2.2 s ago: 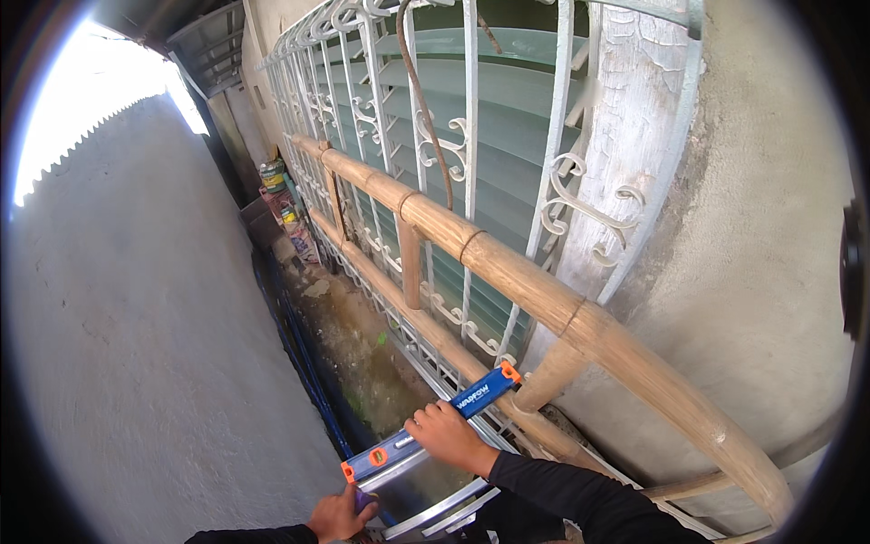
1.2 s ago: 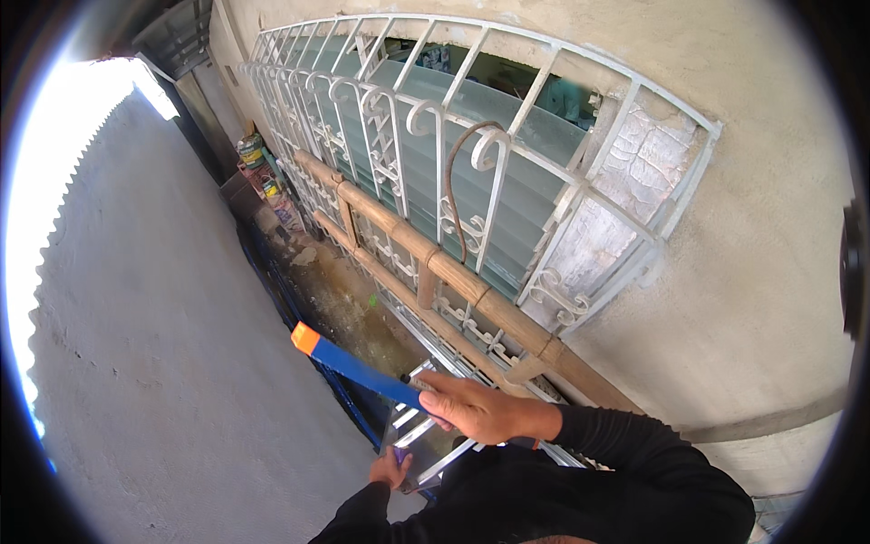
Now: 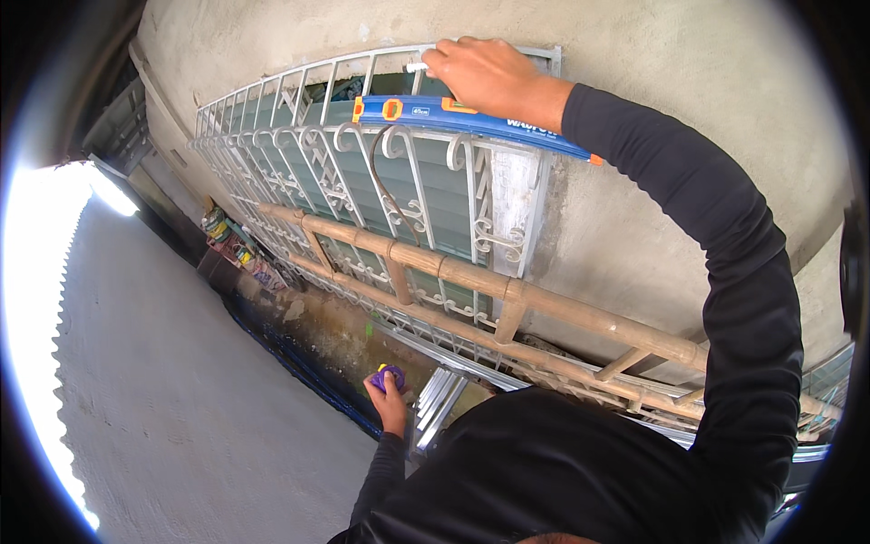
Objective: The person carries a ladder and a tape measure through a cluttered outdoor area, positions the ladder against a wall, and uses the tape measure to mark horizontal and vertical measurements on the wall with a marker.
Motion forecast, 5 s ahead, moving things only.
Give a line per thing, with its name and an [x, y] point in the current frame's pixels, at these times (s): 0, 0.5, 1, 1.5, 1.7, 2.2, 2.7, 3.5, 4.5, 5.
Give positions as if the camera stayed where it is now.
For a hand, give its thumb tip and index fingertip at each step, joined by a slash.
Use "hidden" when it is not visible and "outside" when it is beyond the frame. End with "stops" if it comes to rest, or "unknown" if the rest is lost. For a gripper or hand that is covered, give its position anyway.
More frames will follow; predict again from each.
purple tape measure with yellow blade: [389, 378] [440, 318] [622, 74] [584, 90] [576, 76] [569, 81] [413, 29] [420, 34] [411, 35] [492, 27]
white marker with black end: [417, 67] [429, 202] [654, 117] [728, 134] [730, 117] [700, 155] [828, 161] [825, 164] [823, 141] [813, 130]
left hand: [387, 374]/[383, 373] [468, 223]/[465, 158] [638, 112]/[645, 48] [616, 116]/[620, 86] [612, 97]/[615, 74] [613, 90]/[607, 73] [442, 13]/[438, 10] [447, 14]/[431, 26] [449, 10]/[427, 27] [541, 11]/[522, 9]
right hand: [441, 80]/[443, 70] [469, 205]/[465, 164] [672, 112]/[675, 78] [720, 124]/[712, 100] [712, 119]/[703, 94] [719, 138]/[718, 116] [824, 165]/[823, 155] [812, 151]/[816, 156] [810, 142]/[816, 149] [805, 140]/[809, 121]

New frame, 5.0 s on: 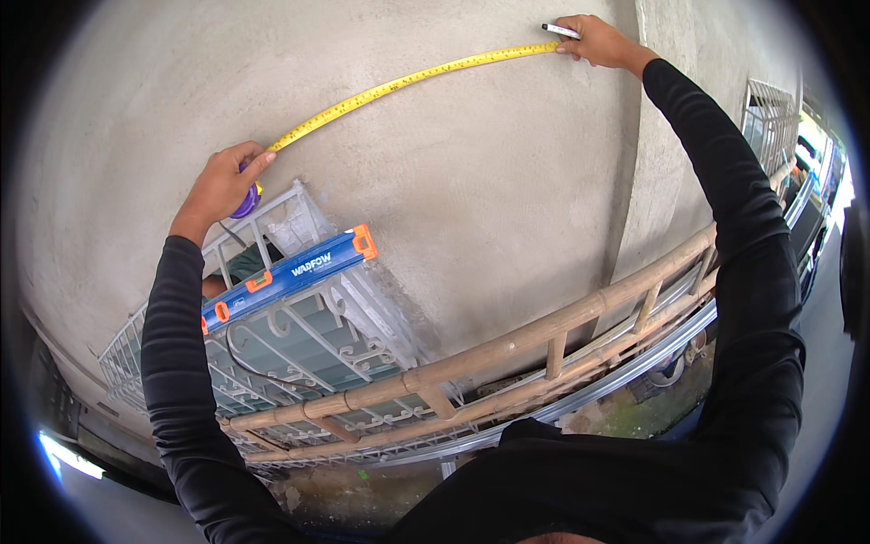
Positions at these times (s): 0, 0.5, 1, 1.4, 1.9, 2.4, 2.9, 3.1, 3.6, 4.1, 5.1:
purple tape measure with yellow blade: [245, 199] [336, 144] [268, 182] [273, 187] [274, 194] [378, 308] [422, 342] [431, 322] [345, 249] [259, 212] [269, 176]
white marker with black end: [561, 30] [560, 39] [515, 52] [520, 40] [505, 41] [400, 86] [409, 135] [441, 138] [544, 65] [527, 60] [574, 30]
translucent marker cap: hidden hidden hidden hidden hidden hidden [427, 242] [432, 224] [346, 157] [260, 135] [263, 113]
left hand: [270, 156]/[261, 162] [362, 102]/[348, 117] [295, 139]/[283, 162] [297, 146]/[286, 166] [304, 149]/[296, 174] [411, 249]/[400, 253] [460, 298]/[444, 298] [467, 274]/[450, 280] [375, 201]/[373, 222] [290, 163]/[287, 180] [289, 132]/[280, 142]
right hand: [559, 47]/[554, 27] [557, 49]/[558, 33] [517, 61]/[513, 52] [518, 56]/[522, 52] [501, 56]/[491, 66] [408, 108]/[394, 135] [398, 171]/[391, 169] [422, 166]/[415, 163] [519, 88]/[504, 76] [526, 69]/[532, 66] [547, 15]/[529, 20]

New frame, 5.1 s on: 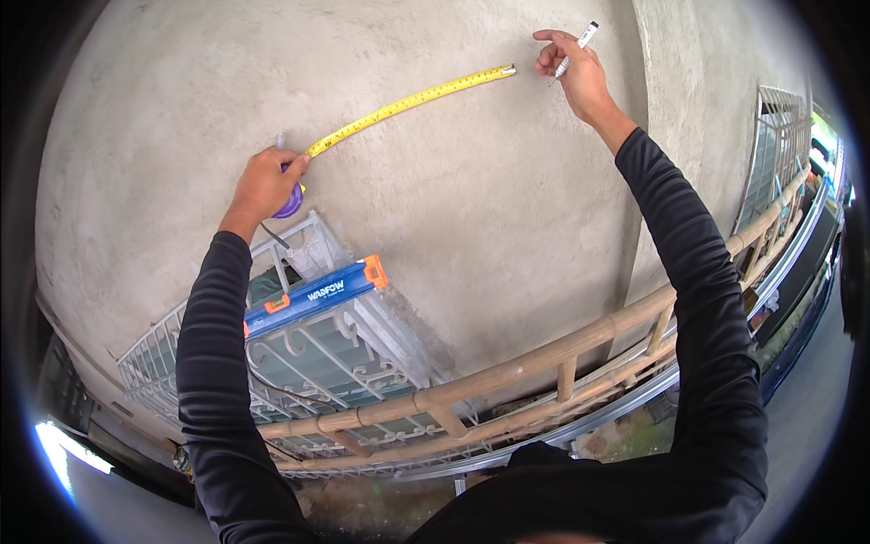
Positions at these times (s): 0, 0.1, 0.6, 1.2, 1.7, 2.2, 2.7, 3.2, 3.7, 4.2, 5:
purple tape measure with yellow blade: [287, 200] [285, 201] [283, 198] [287, 198] [292, 197] [280, 192] [246, 222] [257, 217] [258, 214] [266, 211] [272, 212]
white marker with black end: [576, 49] [574, 55] [558, 76] [559, 75] [547, 79] [552, 77] [558, 72] [563, 70] [563, 69] [565, 70] [340, 158]
translucent marker cap: [280, 140] [279, 140] [278, 137] [280, 137] [281, 137] [269, 133] [230, 173] [233, 170] hidden hidden [238, 165]
right hand: [549, 35]/[532, 41] [555, 42]/[537, 56] [528, 68]/[533, 64] [526, 64]/[529, 58] [519, 68]/[524, 61] [519, 67]/[526, 60] [525, 63]/[531, 57] [527, 60]/[535, 54] [528, 60]/[537, 54] [528, 60]/[538, 55] [310, 159]/[311, 151]

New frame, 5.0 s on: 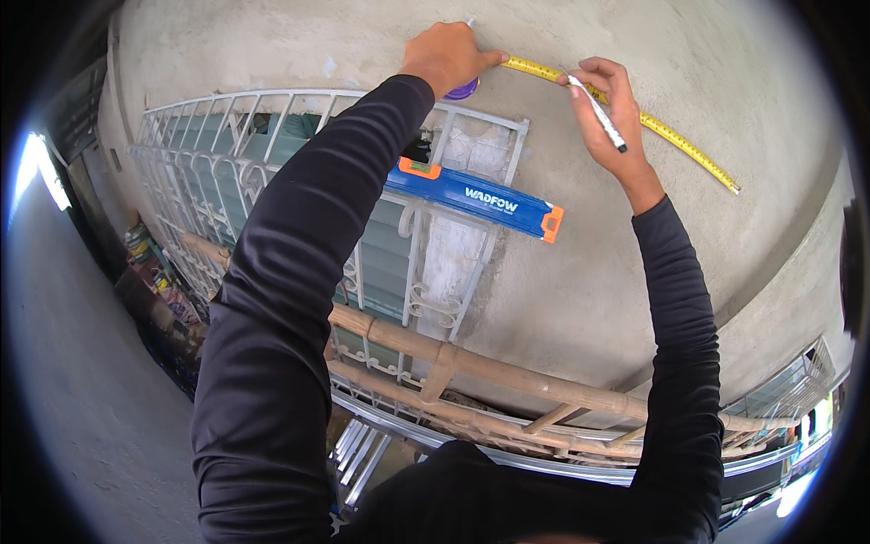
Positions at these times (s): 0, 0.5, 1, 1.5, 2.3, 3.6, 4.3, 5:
purple tape measure with yellow blade: [462, 87] [463, 85] [463, 85] [461, 89] [418, 180] [498, 314] [554, 81] [482, 82]
white marker with black end: [598, 114] [563, 67] [559, 67] [579, 85] [749, 183] [789, 248] [783, 235] [764, 229]
translucent marker cap: [472, 22] [475, 21] [472, 24] [470, 27] [454, 79] [530, 188] [603, 35] [510, 30]
left hand: [505, 62]/[463, 58] [510, 62]/[461, 64] [510, 62]/[462, 62] [504, 61]/[461, 66] [498, 158]/[472, 139] [550, 253]/[536, 258] [609, 82]/[586, 82] [527, 72]/[505, 70]
right hand: [575, 89]/[576, 83] [531, 64]/[536, 58] [528, 64]/[533, 55] [557, 74]/[558, 65] [737, 157]/[746, 154] [775, 229]/[783, 224] [779, 217]/[779, 210] [770, 207]/[772, 198]

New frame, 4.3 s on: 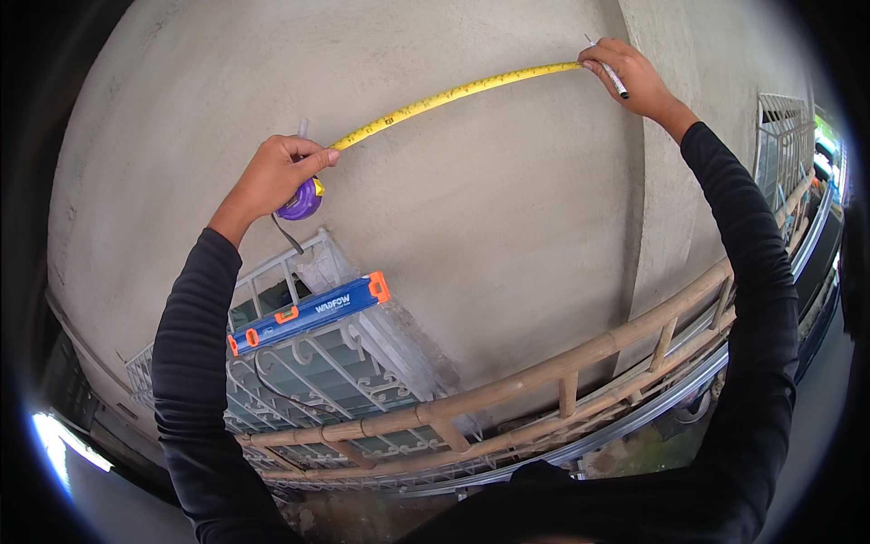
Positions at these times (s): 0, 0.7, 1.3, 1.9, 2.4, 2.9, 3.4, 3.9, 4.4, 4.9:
purple tape measure with yellow blade: [299, 199] [281, 226] [294, 226] [292, 229] [287, 230] [300, 218] [326, 197] [329, 190] stops
white marker with black end: [610, 73] [600, 86] [587, 82] [584, 81] [590, 86] [604, 77] stops
translucent marker cap: [302, 129] [272, 173] [259, 187] [258, 189] [262, 187] [276, 173] [284, 165] stops
left hand: [332, 157]/[326, 168] [303, 190]/[296, 198] [290, 202]/[283, 210] [285, 205]/[278, 213] [293, 198]/[287, 207] [315, 191]/[303, 193] [322, 187]/[309, 188] stops
right hand: [589, 66]/[586, 59] [586, 64]/[581, 55] [572, 65]/[568, 58] [568, 67]/[565, 59] [584, 66]/[580, 57] [589, 61]/[584, 49] [594, 56]/[590, 44] stops

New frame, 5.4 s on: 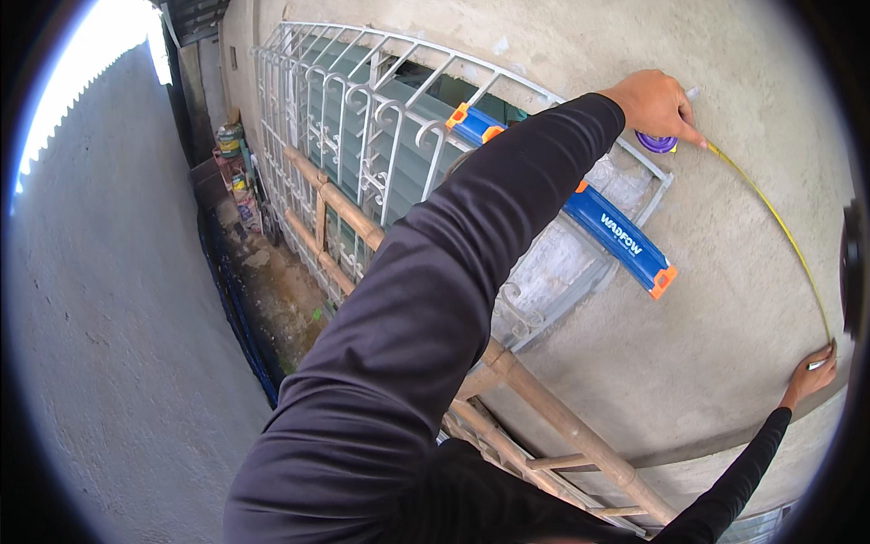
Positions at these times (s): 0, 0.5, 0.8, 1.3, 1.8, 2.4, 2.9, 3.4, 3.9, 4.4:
purple tape measure with yellow blade: [658, 140] [654, 139] [652, 140] [649, 134] [640, 128] [634, 122] [639, 49] [633, 56] [636, 62] [633, 118]
translucent marker cap: [692, 92] [691, 92] [692, 91] [690, 91] hidden hidden hidden hidden hidden [645, 63]
left hand: [699, 154]/[679, 129] [698, 153]/[678, 128] [700, 154]/[679, 129] [699, 145]/[679, 124] [694, 136]/[675, 127] [688, 130]/[673, 130] [701, 79]/[667, 62] [694, 81]/[658, 62] [690, 80]/[653, 60] [673, 99]/[645, 98]

